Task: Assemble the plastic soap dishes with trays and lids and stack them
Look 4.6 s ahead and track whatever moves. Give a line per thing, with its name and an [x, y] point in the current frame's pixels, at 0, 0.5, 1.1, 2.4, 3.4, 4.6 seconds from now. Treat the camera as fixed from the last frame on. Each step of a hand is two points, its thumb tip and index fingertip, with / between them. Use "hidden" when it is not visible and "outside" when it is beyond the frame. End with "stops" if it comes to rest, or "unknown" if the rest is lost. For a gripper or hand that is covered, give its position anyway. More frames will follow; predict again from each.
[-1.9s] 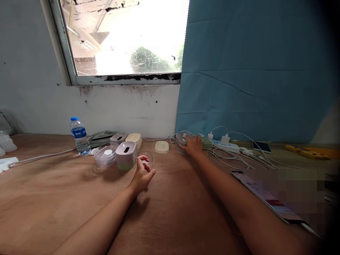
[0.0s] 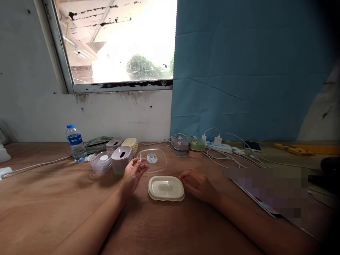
clear plastic lid: [152, 160] [178, 172] [171, 170] [188, 172] [186, 168] [166, 182]
cream soap dish tray: [166, 188] [166, 188] [166, 188] [167, 198] [167, 199] [167, 202]
grey slotted soap dish: [122, 155] [122, 155] [122, 155] [167, 187] [166, 187] [166, 190]
left hand: [141, 160]/[139, 160] [171, 196]/[170, 201] [142, 168]/[144, 163] [155, 195]/[159, 186] [152, 199]/[155, 172] [152, 202]/[152, 167]
right hand: [185, 181]/[180, 180] [181, 192]/[174, 174] [181, 188]/[177, 168] [181, 207]/[170, 178] [186, 174]/[188, 161] [175, 200]/[167, 177]

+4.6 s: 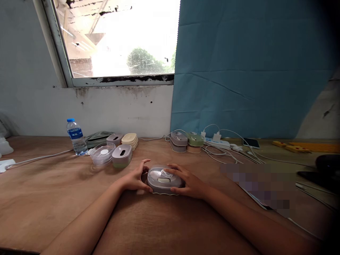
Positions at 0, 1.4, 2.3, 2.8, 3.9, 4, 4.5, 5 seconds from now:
clear plastic lid: [164, 175] [165, 175] [164, 175] [164, 175] [162, 171] [162, 171] [161, 166] [160, 142]
cream soap dish tray: [164, 193] [165, 193] [165, 193] [164, 193] [159, 185] [159, 185] [158, 180] hidden
grey slotted soap dish: [164, 183] [165, 182] [164, 182] [164, 183] [161, 177] [161, 177] [160, 172] [160, 145]
left hand: [151, 193]/[151, 161] [151, 192]/[153, 164] [151, 191]/[154, 165] [151, 191]/[158, 171] [149, 181]/[156, 162] [149, 181]/[156, 162] [137, 161]/[141, 152] [127, 157]/[126, 154]
right hand: [172, 192]/[165, 171] [173, 192]/[165, 171] [172, 190]/[164, 171] [175, 197]/[165, 169] [166, 188]/[165, 168] [166, 187]/[166, 169] [170, 183]/[166, 168] [160, 151]/[158, 147]

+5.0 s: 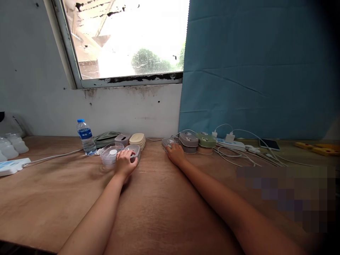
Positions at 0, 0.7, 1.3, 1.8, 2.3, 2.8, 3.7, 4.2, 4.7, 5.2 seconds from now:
grey slotted soap dish: [133, 152] [139, 148] [187, 178] [189, 175] [196, 161] [182, 179] [183, 183] [183, 183] [182, 183] [182, 186]
cream soap dish tray: hidden hidden [140, 138] [140, 137] [187, 183] [185, 195] [183, 196] [182, 197] [181, 197] [181, 200]
clear plastic lid: [110, 154] [110, 154] [110, 154] [110, 154] [110, 154] [110, 154] [108, 155] [113, 152] [117, 137] [170, 157]
left hand: [136, 158]/[135, 155] [144, 158]/[143, 154] [163, 161]/[167, 159] [140, 142]/[143, 139] [169, 190]/[172, 187] [170, 194]/[166, 168] [131, 152]/[132, 146] [115, 154]/[118, 150] [114, 139]/[108, 139] [155, 157]/[150, 155]
right hand: [169, 152]/[167, 148] [170, 171]/[163, 158] [198, 190]/[192, 181] [198, 186]/[193, 178] [202, 172]/[199, 165] [190, 193]/[185, 182] [198, 199]/[186, 174] [198, 199]/[186, 175] [196, 200]/[184, 176] [189, 185]/[185, 165]

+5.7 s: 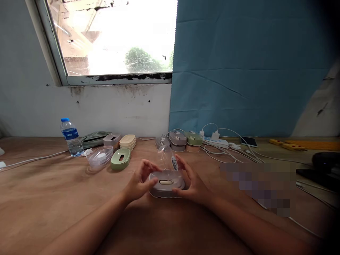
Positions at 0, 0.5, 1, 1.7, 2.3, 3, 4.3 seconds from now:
grey slotted soap dish: [166, 183] [165, 185] [162, 187] [161, 186] [153, 151] [159, 139] [164, 139]
clear plastic lid: [168, 157] [165, 178] [163, 180] [161, 179] [153, 146] [159, 135] [164, 134]
cream soap dish tray: [127, 139] [127, 139] [127, 139] [127, 139] [127, 139] [127, 139] [143, 137]
left hand: [157, 179]/[152, 171] [154, 183]/[154, 168] [149, 194]/[152, 179] [145, 186]/[151, 174] [128, 157]/[124, 151] [120, 156]/[120, 153] [141, 146]/[140, 144]
right hand: [173, 189]/[177, 156] [180, 192]/[169, 170] [177, 199]/[164, 177] [176, 203]/[162, 175] [156, 162]/[155, 147] [157, 141]/[160, 132] [185, 180]/[183, 176]

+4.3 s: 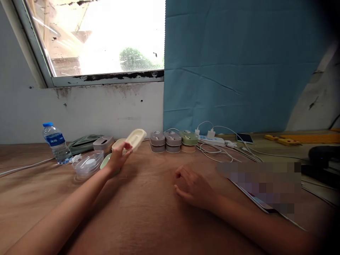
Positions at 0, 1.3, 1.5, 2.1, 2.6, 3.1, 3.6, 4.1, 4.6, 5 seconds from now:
green slotted soap dish: [106, 163] [151, 174] [156, 185] [156, 184] [154, 186] [148, 189] [140, 190] [142, 192] [143, 193] [145, 190]
cream soap dish tray: [134, 140] [157, 194] [156, 199] [154, 199] [152, 201] [145, 205] [137, 208] [139, 209] [139, 210] [141, 207]
clear plastic lid: [89, 163] [89, 163] [89, 163] [89, 163] [91, 162] [113, 149] [133, 164] [123, 166] [119, 172] [119, 172]
left hand: [131, 150]/[131, 148] [138, 187]/[141, 181] [144, 196]/[148, 189] [109, 163]/[109, 157] [87, 166]/[91, 159] [106, 148]/[98, 143] [119, 165]/[117, 166] [111, 164]/[110, 165] [132, 173]/[132, 172] [134, 184]/[133, 179]
right hand: [179, 186]/[177, 181] [169, 199]/[162, 171] [168, 206]/[159, 178] [169, 200]/[158, 182] [166, 202]/[156, 189] [161, 205]/[149, 193] [153, 208]/[140, 196] [155, 216]/[146, 181] [155, 217]/[145, 187] [156, 213]/[148, 182]

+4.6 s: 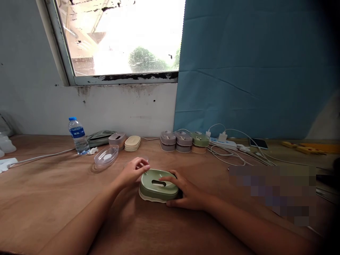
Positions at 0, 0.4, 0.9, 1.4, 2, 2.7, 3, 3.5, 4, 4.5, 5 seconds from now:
green slotted soap dish: [159, 184] [161, 182] [160, 184] [161, 187] [169, 190] [160, 190] [159, 188] [161, 181] [160, 176] [151, 146] [150, 144]
cream soap dish tray: [156, 198] [157, 196] [157, 197] [159, 202] [170, 201] [160, 203] [158, 201] [160, 192] [158, 185] hidden hidden
clear plastic lid: [138, 164] [138, 164] [138, 165] [139, 161] [176, 160] [160, 182] [159, 181] [161, 174] [160, 170] [151, 142] [151, 140]
left hand: [149, 166]/[148, 165] [149, 176]/[148, 172] [149, 170]/[151, 166] [140, 170]/[134, 154] [162, 187]/[165, 187] [144, 207]/[152, 170] [144, 202]/[150, 166] [148, 192]/[148, 163] [143, 172]/[142, 160] [133, 161]/[133, 160] [134, 163]/[135, 162]
right hand: [170, 206]/[160, 179] [171, 203]/[163, 175] [171, 202]/[164, 172] [175, 205]/[166, 169] [167, 172]/[168, 155] [171, 201]/[160, 175] [168, 197]/[160, 174] [168, 190]/[158, 169] [174, 188]/[163, 174] [150, 151]/[148, 145] [151, 147]/[147, 140]

